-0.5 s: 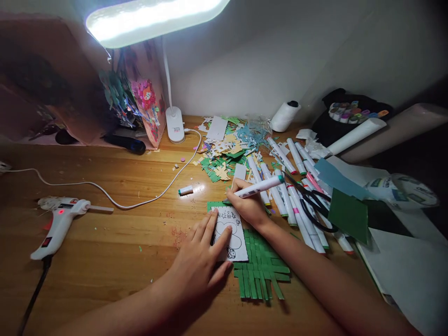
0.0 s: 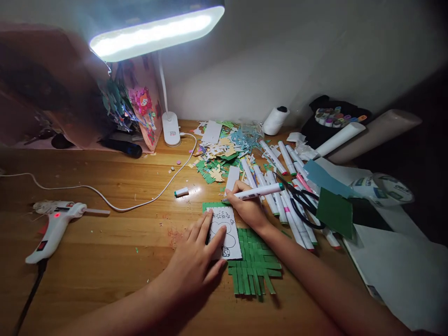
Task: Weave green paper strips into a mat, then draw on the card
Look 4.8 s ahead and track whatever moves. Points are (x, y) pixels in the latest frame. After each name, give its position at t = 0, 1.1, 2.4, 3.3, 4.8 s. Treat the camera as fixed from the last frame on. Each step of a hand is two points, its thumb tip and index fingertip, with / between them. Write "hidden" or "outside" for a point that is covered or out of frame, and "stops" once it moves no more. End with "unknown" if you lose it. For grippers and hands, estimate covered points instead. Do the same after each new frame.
white marker with teal end: (257, 192) (264, 194) (268, 194) (264, 199) (262, 195)
left hand: (221, 256)/(227, 228) (222, 258)/(227, 228) (225, 256)/(225, 230) (218, 248)/(218, 224) (219, 246)/(220, 222)
right hand: (226, 190)/(237, 201) (235, 191)/(245, 201) (236, 189)/(244, 200) (231, 192)/(240, 202) (233, 193)/(243, 203)

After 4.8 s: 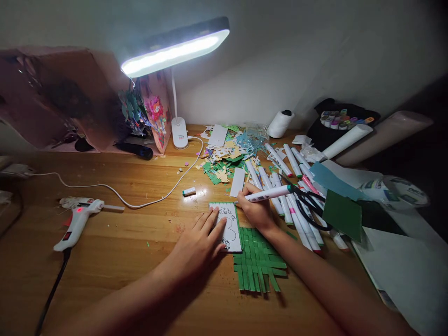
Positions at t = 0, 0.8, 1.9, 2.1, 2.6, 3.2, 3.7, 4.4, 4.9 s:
white marker with teal end: (266, 194) (264, 194) (268, 210) (259, 241) (251, 252) (316, 230) (338, 263) outside (242, 288)
white card with drawing: (225, 228) (226, 227) (228, 241) (212, 253) (216, 239) (204, 231) (204, 230) (204, 231) (202, 238)
green rectangular card: (343, 215) (343, 215) (343, 215) (343, 215) (343, 215) (349, 207) (331, 216) (271, 253) (234, 234)
left hand: (224, 243)/(225, 220) (221, 242)/(225, 220) (218, 251)/(231, 253) (208, 250)/(209, 262) (218, 223)/(210, 203) (203, 215)/(199, 198) (203, 213)/(199, 197) (204, 215)/(199, 197) (195, 223)/(193, 208)
right hand: (239, 193)/(248, 202) (239, 193)/(247, 201) (233, 194)/(230, 191) (221, 236)/(225, 226) (229, 233)/(239, 226) (306, 217)/(318, 208) (345, 242)/(334, 237) (311, 316)/(304, 321) (236, 257)/(224, 254)

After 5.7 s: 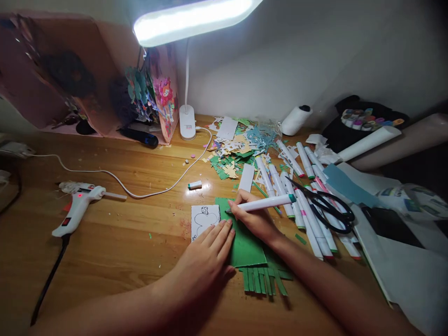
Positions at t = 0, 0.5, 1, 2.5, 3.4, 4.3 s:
white marker with teal end: (263, 203) (264, 204) (267, 201) (276, 196) (279, 193) (282, 192)
right hand: (228, 202)/(237, 210) (227, 203)/(236, 211) (231, 200)/(241, 210) (242, 196)/(252, 207) (247, 193)/(257, 206) (252, 195)/(261, 205)

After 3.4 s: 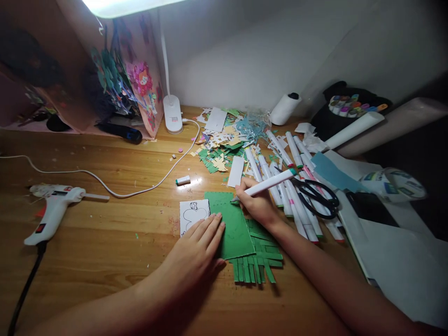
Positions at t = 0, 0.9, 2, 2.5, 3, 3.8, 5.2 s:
white marker with teal end: (267, 184) (269, 183) (275, 182) (243, 213) (382, 219) (251, 209) (232, 209)
green rectangular card: (209, 196) (209, 196) (209, 196) (209, 196) (209, 196) (209, 196) (218, 218)
green rectangular card: (232, 226) (232, 226) (232, 226) (233, 234) (331, 224) (349, 232) (349, 232)
left hand: (225, 258)/(224, 225) (225, 258)/(224, 226) (226, 258)/(226, 226) (224, 258)/(225, 228) (200, 243)/(204, 213) (213, 249)/(202, 203) (187, 226)/(200, 198)
right hand: (236, 186)/(245, 198) (240, 188)/(249, 197) (243, 181)/(252, 194) (230, 208)/(241, 194) (351, 202)/(369, 197) (222, 199)/(224, 197) (221, 211)/(228, 193)

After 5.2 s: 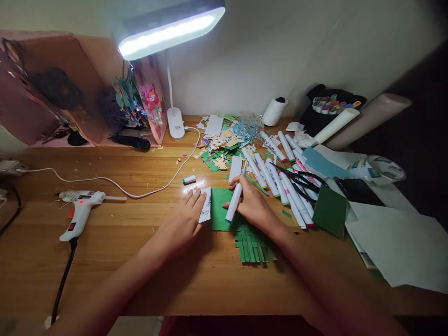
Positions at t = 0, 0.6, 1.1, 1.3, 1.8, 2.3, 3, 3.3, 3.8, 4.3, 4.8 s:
white marker with teal end: (234, 201) (238, 194) (267, 223) (289, 233) (302, 212) (273, 234) (270, 220) stops
white card with drawing: (203, 205) (223, 225) (243, 246) (239, 247) (240, 247) (239, 249) (230, 232) stops
green rectangular card: (223, 209) (225, 209) (267, 248) (266, 245) (266, 245) (263, 247) (257, 231) stops
woven green paper mat: (253, 239) (253, 239) (252, 216) (265, 256) stops
left hand: (196, 218)/(205, 194) (205, 212)/(214, 185) (230, 253)/(256, 233) (228, 255)/(249, 236) (227, 258)/(250, 236) (226, 260)/(249, 235) (237, 251)/(245, 220) (237, 245)/(246, 217) (254, 261)/(249, 218) (243, 246)/(247, 217) (242, 246)/(245, 218)
right hand: (225, 203)/(230, 187) (233, 190)/(242, 182) (255, 217)/(261, 206) (272, 231)/(275, 217) (288, 199)/(297, 199) (260, 229)/(267, 219) (256, 213)/(266, 206) stops

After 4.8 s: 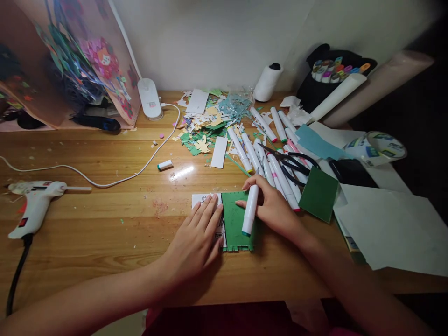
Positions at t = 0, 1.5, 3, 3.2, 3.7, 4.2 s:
white marker with teal end: (250, 209) (268, 204) (271, 208) (271, 210) (272, 211) (273, 218)
right hand: (238, 202)/(246, 192) (236, 199)/(236, 196) (238, 208)/(241, 207) (239, 212)/(241, 211) (240, 217)/(241, 216) (243, 228)/(243, 226)

